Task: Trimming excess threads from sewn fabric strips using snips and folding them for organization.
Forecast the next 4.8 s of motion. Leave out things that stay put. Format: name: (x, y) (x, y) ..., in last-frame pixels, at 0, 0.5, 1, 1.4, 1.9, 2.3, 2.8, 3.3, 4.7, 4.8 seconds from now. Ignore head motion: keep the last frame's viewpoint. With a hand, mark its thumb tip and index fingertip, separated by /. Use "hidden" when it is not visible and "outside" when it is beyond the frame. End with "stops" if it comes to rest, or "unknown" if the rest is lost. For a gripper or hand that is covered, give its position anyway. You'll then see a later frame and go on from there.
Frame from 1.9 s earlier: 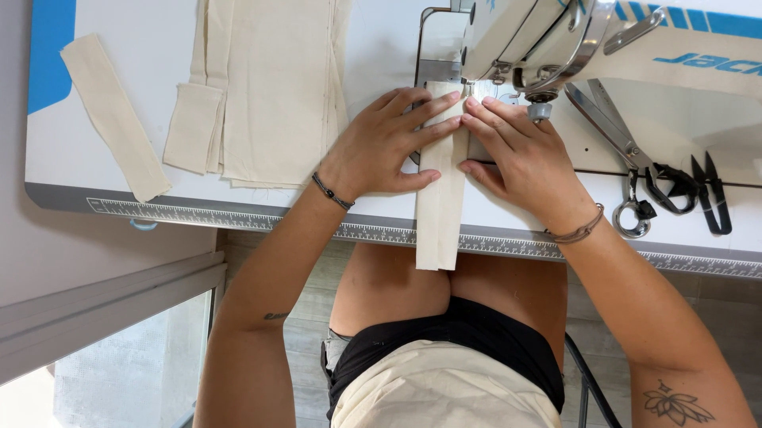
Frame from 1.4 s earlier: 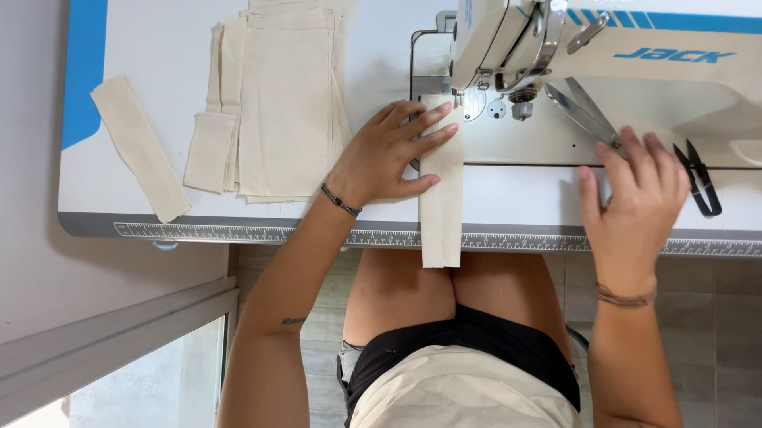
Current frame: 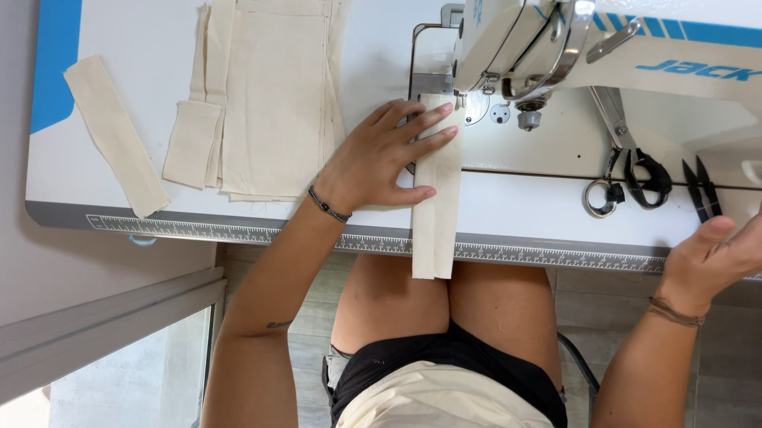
cream folded fabric strip: (437, 185) (439, 185) (439, 181) (440, 184) (439, 186) (440, 185) (441, 176) (441, 170) (439, 124) (440, 120)
left hand: (433, 187)/(455, 134) (434, 187)/(457, 133) (435, 183)/(459, 130) (435, 185)/(459, 132) (435, 188)/(458, 136) (436, 188)/(459, 134) (440, 177)/(460, 126) (441, 170)/(461, 118) (438, 131)/(444, 83) (439, 127)/(445, 79)

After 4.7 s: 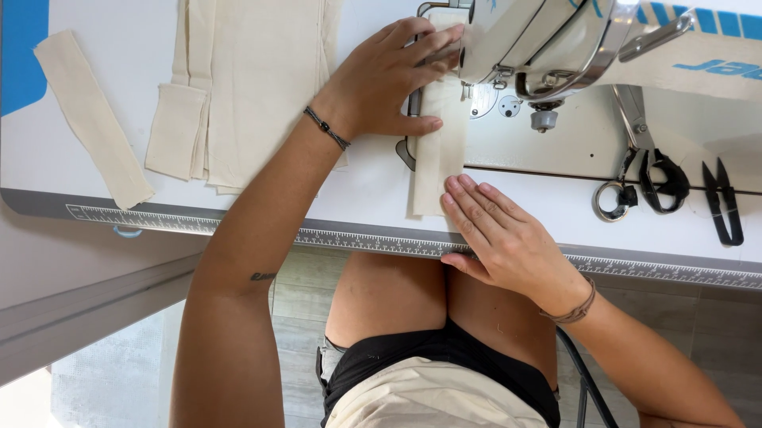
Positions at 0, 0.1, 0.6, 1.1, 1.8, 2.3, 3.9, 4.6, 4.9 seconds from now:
cream folded fabric strip: (441, 114) (442, 110) (444, 87) (443, 79) (442, 72) (445, 56) outside outside outside
left hand: (439, 120)/(447, 68) (440, 116)/(449, 63) (440, 100)/(458, 34) (442, 156)/(451, 138) (443, 157)/(452, 134) (447, 135)/(457, 115) (439, 75)/(440, 69) (439, 75)/(436, 71) (440, 60)/(455, 18)
right hand: (437, 254)/(442, 195) (437, 252)/(444, 190) (439, 248)/(446, 173) (443, 243)/(448, 167) (446, 230)/(452, 164) (450, 210)/(459, 143) (755, 206)/(760, 230) (715, 226)/outside (626, 190)/(654, 167)

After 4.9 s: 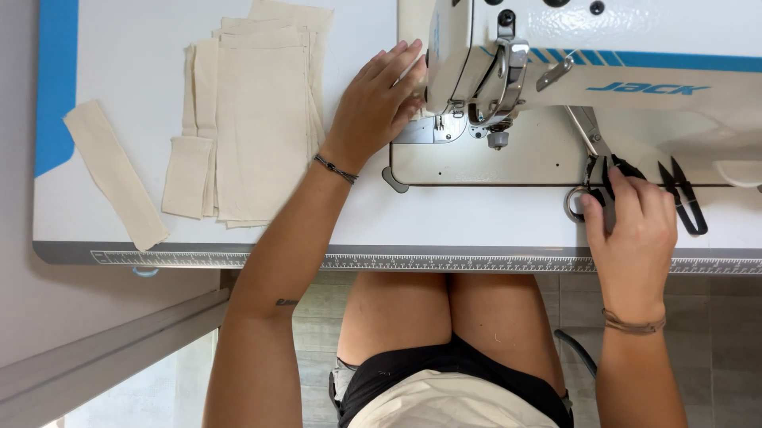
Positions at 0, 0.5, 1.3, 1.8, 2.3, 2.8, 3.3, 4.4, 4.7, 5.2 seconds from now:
cream folded fabric strip: (413, 26) (410, 22) (359, 71) (351, 146) (355, 154) (355, 155) (354, 152) (340, 151) stops
black thread snips: (682, 196) (668, 200) (432, 168) (430, 210) (415, 222) (416, 224) (516, 166) (529, 168) stops
left hand: (418, 96)/(426, 62) (414, 100)/(423, 82) (392, 143)/(393, 134) (377, 221)/(375, 212) (381, 233)/(379, 219) (380, 233)/(379, 219) (394, 234)/(379, 195) (429, 100)/(429, 102) (366, 65)/(387, 56) (378, 65)/(407, 59)
right hand: (594, 194)/(616, 172) (665, 220)/(688, 197) (446, 161)/(417, 176) (432, 195)/(416, 223) (424, 220)/(416, 246) (426, 223)/(420, 251) (510, 177)/(523, 154) (529, 193)/(552, 142) (661, 211)/(653, 137) (593, 197)/(568, 209)

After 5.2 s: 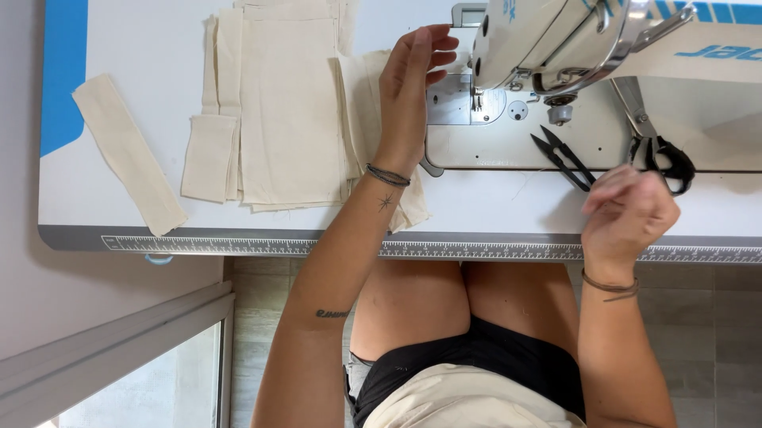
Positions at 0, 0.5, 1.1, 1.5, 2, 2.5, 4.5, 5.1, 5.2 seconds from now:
left hand: (423, 38)/(449, 33) (466, 55)/(469, 63) (469, 56)/(468, 69) (464, 57)/(466, 73) (461, 77)/(465, 86) (509, 97)/(469, 99) (493, 91)/(480, 92) stops
right hand: (645, 183)/(611, 196) (531, 203)/(554, 234) (527, 199)/(550, 231) (530, 182)/(548, 212) (527, 172)/(540, 196) (527, 170)/(539, 191) unknown

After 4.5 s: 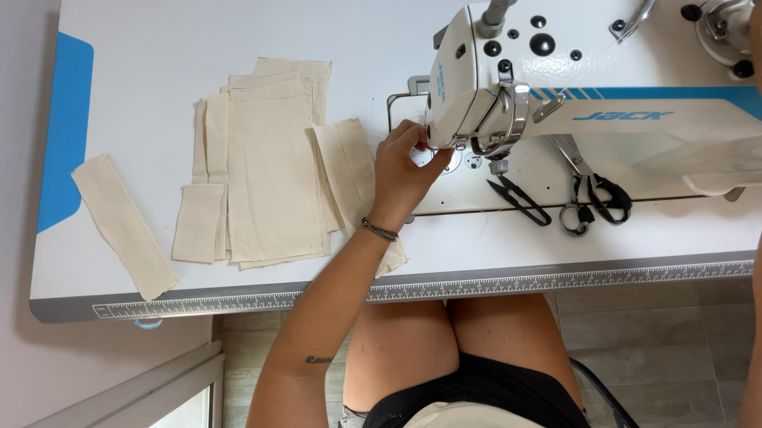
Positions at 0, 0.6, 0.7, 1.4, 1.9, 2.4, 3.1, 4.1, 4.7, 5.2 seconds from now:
black thread snips: (520, 200) (520, 200) (520, 200) (520, 200) (520, 200) (520, 200) (565, 206) (684, 222) (657, 209) (702, 180)
white sewing thread: hidden hidden hidden (673, 148) (706, 156) (651, 180) (747, 100) (692, 74) (697, 60) (737, 86)
left hand: (447, 146)/(437, 148) (448, 148)/(439, 148) (447, 148)/(438, 148) (447, 147)/(433, 152) (449, 146)/(431, 153) (449, 146)/(430, 154) (637, 225)/(627, 202) (632, 138)/(716, 56) (677, 82)/(685, 77) (741, 94)/(703, 87)

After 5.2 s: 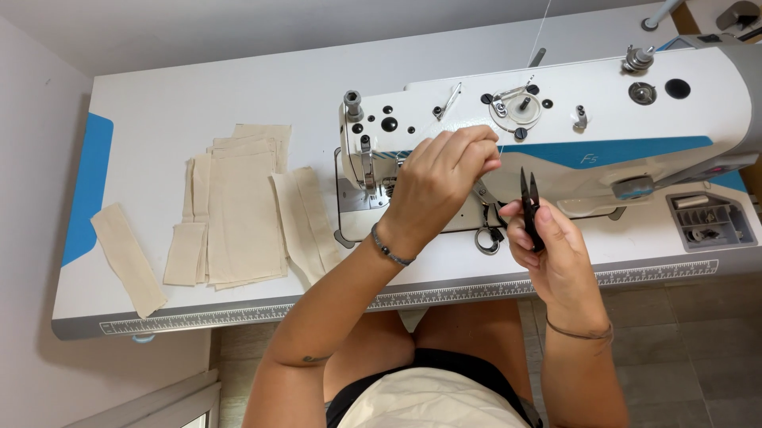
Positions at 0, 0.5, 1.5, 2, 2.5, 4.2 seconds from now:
black thread snips: (531, 208) (484, 228) (466, 233) (467, 257) stops
white sewing thread: (501, 150) (461, 213) (430, 243) (465, 328) (363, 362) hidden
left hand: (500, 156)/(487, 150) (455, 277)/(442, 274) (449, 360)/(439, 345) unknown
right hand: (544, 208)/(504, 206) (495, 228)/(471, 249) (465, 241)/(476, 220) (441, 173)/(414, 159) (433, 346)/(418, 331) (689, 76)/(677, 47)

